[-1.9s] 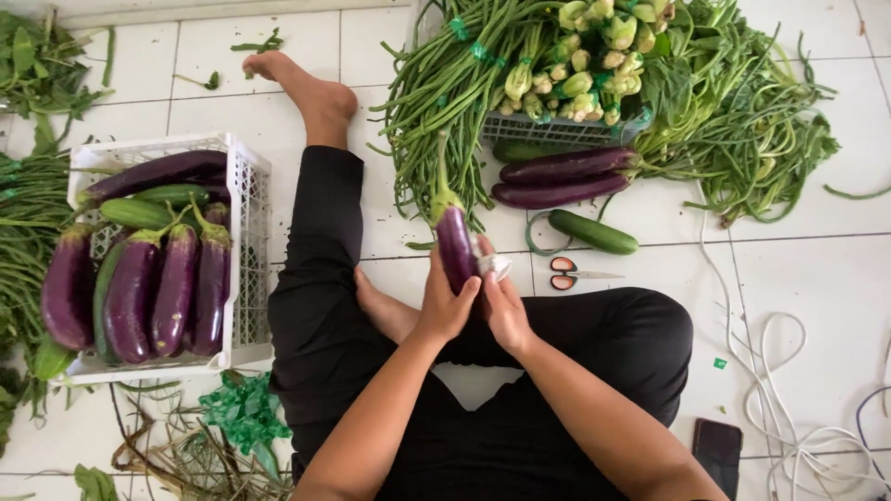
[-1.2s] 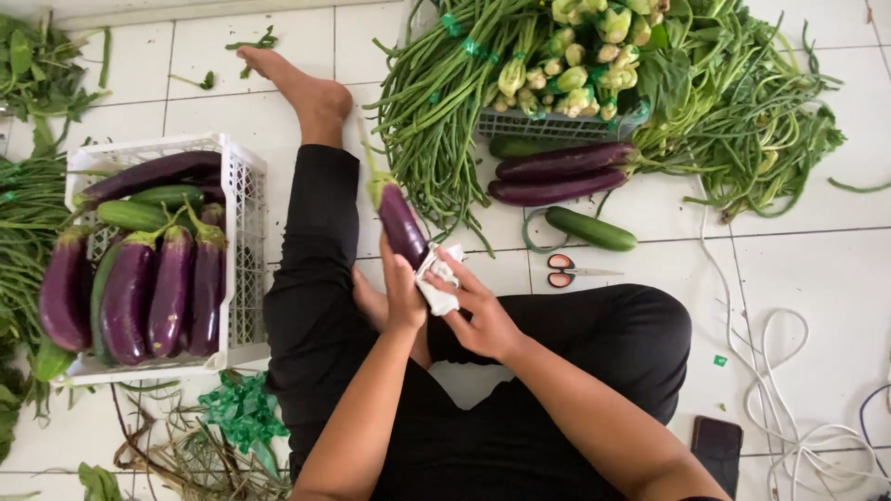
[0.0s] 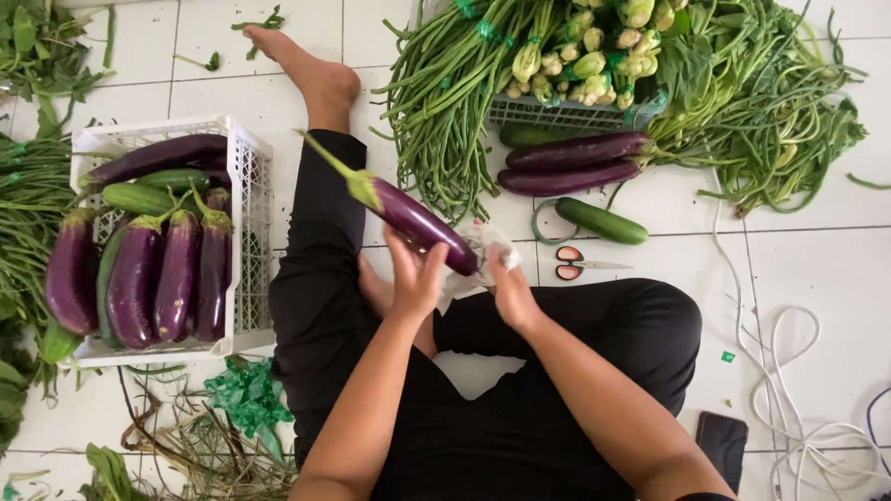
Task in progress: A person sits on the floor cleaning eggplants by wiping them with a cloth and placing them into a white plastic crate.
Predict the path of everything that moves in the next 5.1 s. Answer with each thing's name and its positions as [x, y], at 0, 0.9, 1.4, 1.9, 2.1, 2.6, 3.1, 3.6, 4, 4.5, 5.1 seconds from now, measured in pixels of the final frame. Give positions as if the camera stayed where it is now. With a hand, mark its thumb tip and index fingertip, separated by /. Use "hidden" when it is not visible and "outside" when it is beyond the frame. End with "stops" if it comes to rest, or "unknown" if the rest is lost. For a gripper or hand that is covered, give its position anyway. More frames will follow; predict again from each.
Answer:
long purple eggplant with green stem: [415, 223] [448, 239] [470, 238] [435, 228] [402, 228] [443, 236] [455, 239] [416, 228] [495, 263] [453, 233] [429, 237]
white wiping cloth: [483, 257] [488, 264] [494, 246] [471, 235] [462, 244] [479, 248] [483, 241] [449, 245] [511, 233] [455, 255] [433, 252]
left hand: [449, 242]/[405, 204] [495, 261]/[445, 234] [469, 260]/[467, 227] [446, 248]/[430, 224] [398, 232]/[385, 223] [473, 253]/[451, 233] [472, 260]/[449, 216] [437, 237]/[406, 215] [506, 290]/[483, 233] [457, 259]/[443, 221] [406, 242]/[431, 226]
right hand: [496, 254]/[480, 251] [511, 240]/[475, 245] [486, 266]/[494, 227] [479, 274]/[470, 230] [508, 282]/[497, 258] [478, 244]/[475, 254] [493, 286]/[464, 274] [479, 282]/[450, 283] [521, 272]/[490, 258] [477, 306]/[448, 289] [443, 314]/[437, 277]

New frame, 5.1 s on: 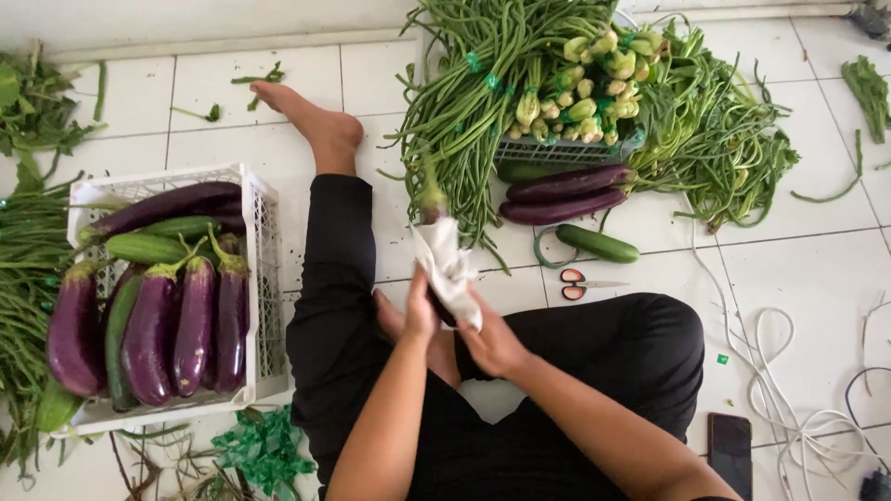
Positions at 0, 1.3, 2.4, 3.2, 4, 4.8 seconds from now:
long purple eggplant with green stem: [437, 257] [485, 293] [441, 262] [452, 286] [496, 236] [434, 235]
white wiping cloth: [447, 267] [511, 249] [451, 264] [455, 301] [482, 270] [473, 266]
left hand: [418, 263]/[436, 248] [483, 285]/[495, 265] [446, 270]/[394, 274] [485, 312]/[451, 264] [486, 266]/[478, 220] [452, 239]/[425, 221]
right hand: [463, 321]/[451, 291] [505, 277]/[498, 251] [461, 304]/[459, 266] [468, 283]/[440, 306] [480, 271]/[476, 245] [468, 284]/[467, 253]

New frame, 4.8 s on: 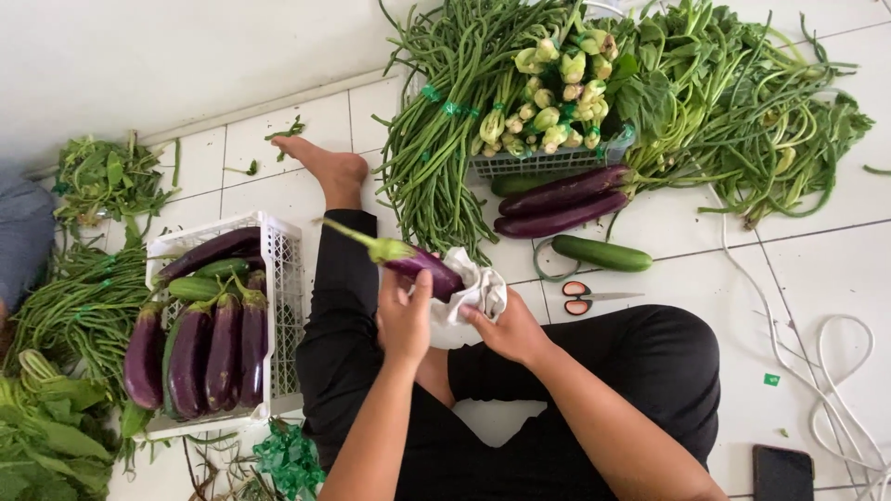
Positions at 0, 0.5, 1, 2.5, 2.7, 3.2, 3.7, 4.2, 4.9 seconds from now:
long purple eggplant with green stem: [422, 269] [474, 280] [426, 263] [462, 285] [441, 278] [490, 299] [404, 269] [450, 284] [396, 264]
white wiping cloth: [469, 295] [497, 276] [470, 294] [494, 304] [480, 309] [523, 283] [477, 303] [482, 351] [440, 308]
left hand: [434, 272]/[417, 254] [487, 295]/[479, 263] [417, 267]/[420, 247] [483, 298]/[467, 266] [458, 292]/[435, 258] [503, 313]/[489, 272] [393, 271]/[391, 237] [473, 301]/[438, 258] [391, 278]/[391, 255]
right hand: [463, 314]/[463, 283] [490, 289]/[489, 245] [464, 308]/[457, 280] [483, 294]/[467, 268] [472, 300]/[457, 290] [506, 273]/[490, 254] [480, 292]/[460, 280] [472, 303]/[467, 315] [444, 336]/[432, 313]

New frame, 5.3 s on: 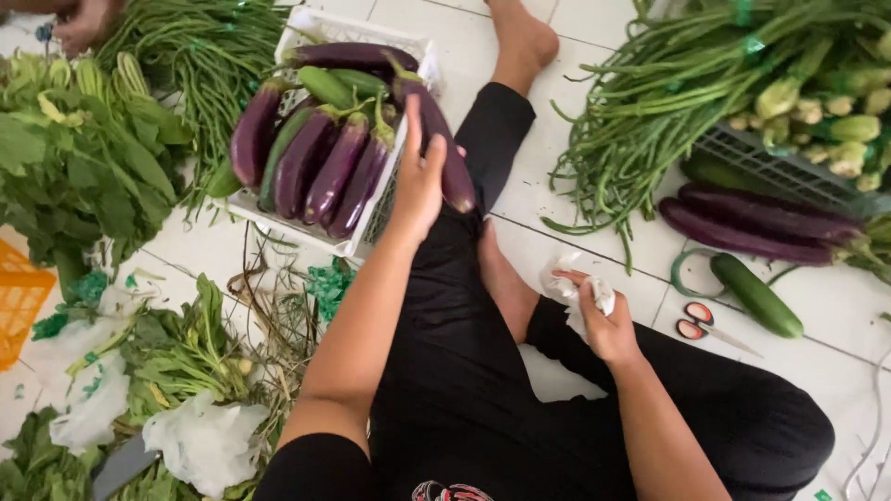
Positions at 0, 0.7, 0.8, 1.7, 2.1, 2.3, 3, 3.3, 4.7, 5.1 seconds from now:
long purple eggplant with green stem: [437, 143] [364, 48] [371, 49] [399, 90] stops
white wiping cloth: [576, 289] [582, 276] [580, 273] [815, 305] [773, 312] [775, 309] [691, 350] [753, 329] [710, 294] [677, 274]
green cucumber: [756, 295] [756, 295] [756, 295] [793, 318] [769, 315] [771, 308] [650, 291] [669, 315] [661, 318] [631, 314]
left hand: [441, 135]/[412, 98] [403, 57]/[372, 36] [401, 53]/[372, 35] [574, 294]/[581, 283] [575, 290]/[579, 280] [585, 294]/[589, 285] [656, 299]/[665, 290] [675, 322]/[677, 324] [651, 316]/[683, 311] [614, 285]/[657, 298]
right hand: [583, 285]/[559, 279] [594, 265]/[576, 266] [593, 265]/[575, 267] [795, 306]/[814, 292] [765, 335]/[783, 306] [756, 320]/[787, 299] [711, 322]/[699, 321] [830, 332]/[780, 301] [700, 310]/[723, 275] [714, 296]/[716, 269]

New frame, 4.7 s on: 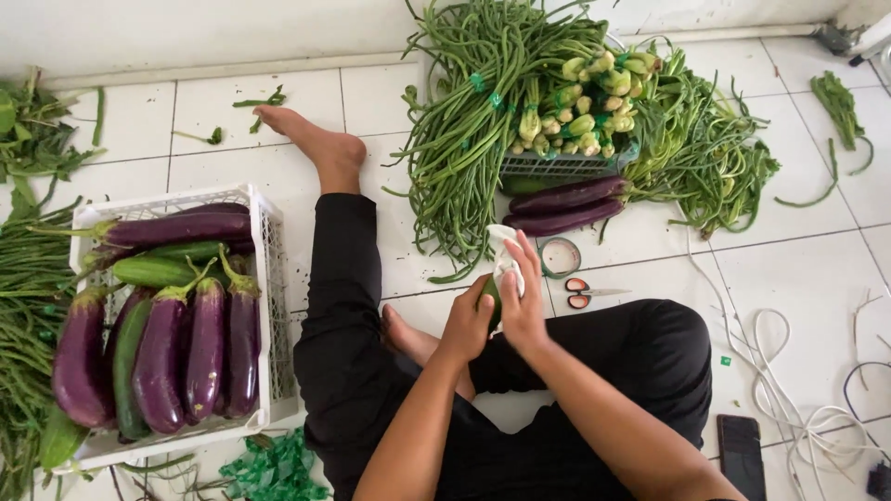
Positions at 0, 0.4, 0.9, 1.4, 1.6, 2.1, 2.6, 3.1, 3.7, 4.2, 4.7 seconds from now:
white wiping cloth: [505, 257] [484, 258] [499, 244] [468, 273] [481, 268] [487, 260] [483, 313] [536, 282] [522, 319] [504, 325] [494, 283]
green cucumber: [493, 292] [476, 302] [492, 290] [450, 261] [473, 264] [476, 267] [478, 269] [519, 288] [494, 283] [502, 283] [494, 328]
left hand: [484, 294]/[501, 279] [452, 289]/[484, 281] [494, 291]/[495, 275] [461, 283]/[468, 259] [490, 286]/[474, 261] [469, 284]/[486, 260] [462, 273]/[473, 256] [531, 315]/[516, 270] [482, 277]/[488, 269] [512, 284]/[500, 260] [488, 299]/[487, 284]
right hand: [507, 271]/[504, 241] [511, 258]/[502, 241] [516, 245]/[512, 214] [460, 307]/[460, 270] [483, 285]/[486, 249] [492, 288]/[495, 255] [499, 292]/[497, 265] [582, 253]/[553, 239] [549, 278]/[534, 282] [537, 266]/[517, 268] [496, 264]/[480, 256]

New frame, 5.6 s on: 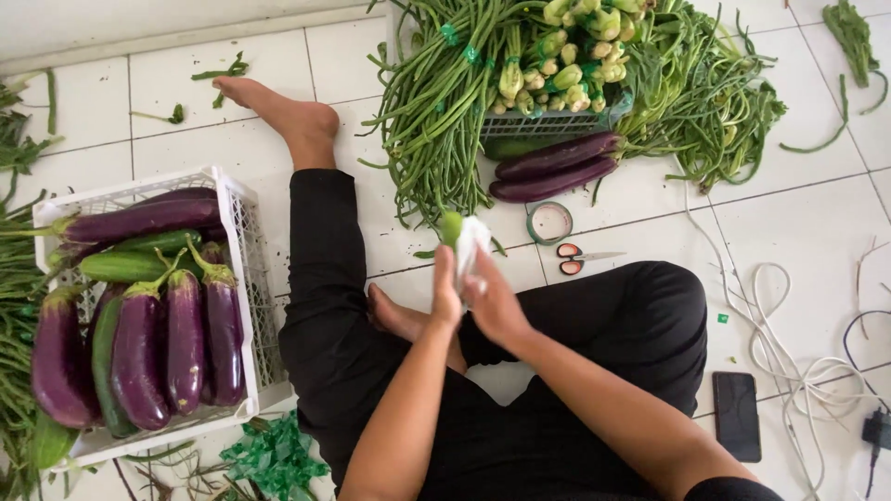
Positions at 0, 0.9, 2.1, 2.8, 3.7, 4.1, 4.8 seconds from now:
white wiping cloth: [472, 248] [507, 263] [500, 297] [480, 241] [499, 254] [498, 260] [487, 253]
green cucumber: [454, 244] [494, 243] [492, 247] [466, 237] [485, 247] [485, 262] [472, 265]
left hand: [456, 234]/[452, 231] [499, 260]/[487, 234] [507, 260]/[484, 229] [473, 243]/[463, 220] [489, 262]/[479, 232] [492, 271]/[491, 244] [484, 277]/[477, 248]
right hand: [469, 281]/[476, 247] [528, 234]/[513, 236] [502, 247]/[500, 257] [479, 274]/[477, 238] [507, 241]/[510, 211] [509, 240]/[498, 219] [506, 220]/[501, 223]

